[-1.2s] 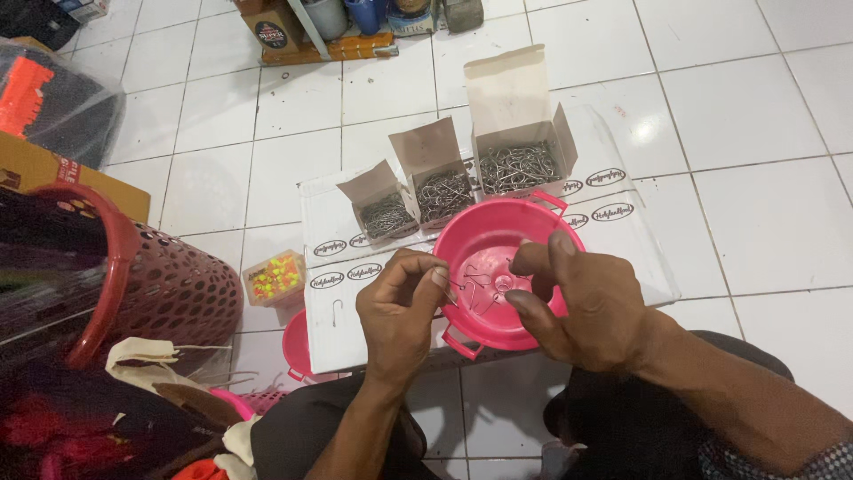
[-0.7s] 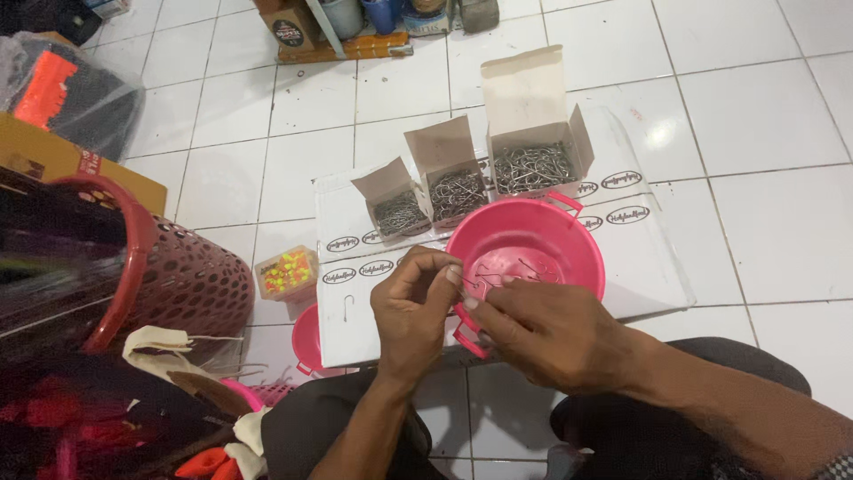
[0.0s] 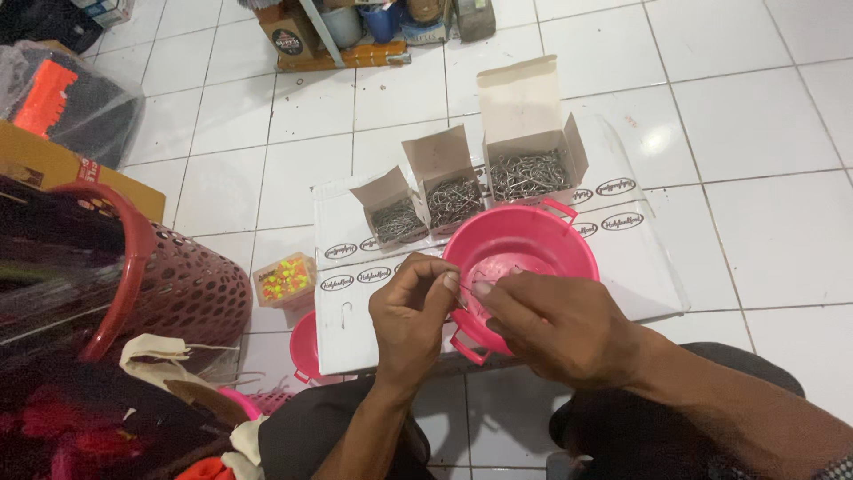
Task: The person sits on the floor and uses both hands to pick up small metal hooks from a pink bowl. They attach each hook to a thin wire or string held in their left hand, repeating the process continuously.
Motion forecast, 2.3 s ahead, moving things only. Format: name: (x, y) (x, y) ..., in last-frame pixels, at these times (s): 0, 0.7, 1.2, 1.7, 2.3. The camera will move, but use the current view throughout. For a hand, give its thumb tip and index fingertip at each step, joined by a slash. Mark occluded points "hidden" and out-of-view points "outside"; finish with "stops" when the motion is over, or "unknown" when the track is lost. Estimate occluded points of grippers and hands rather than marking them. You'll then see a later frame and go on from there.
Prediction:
right hand: (502, 310)/(481, 291) (527, 284)/(572, 235) (531, 272)/(575, 218) (536, 276)/(587, 206) (535, 261)/(584, 204)

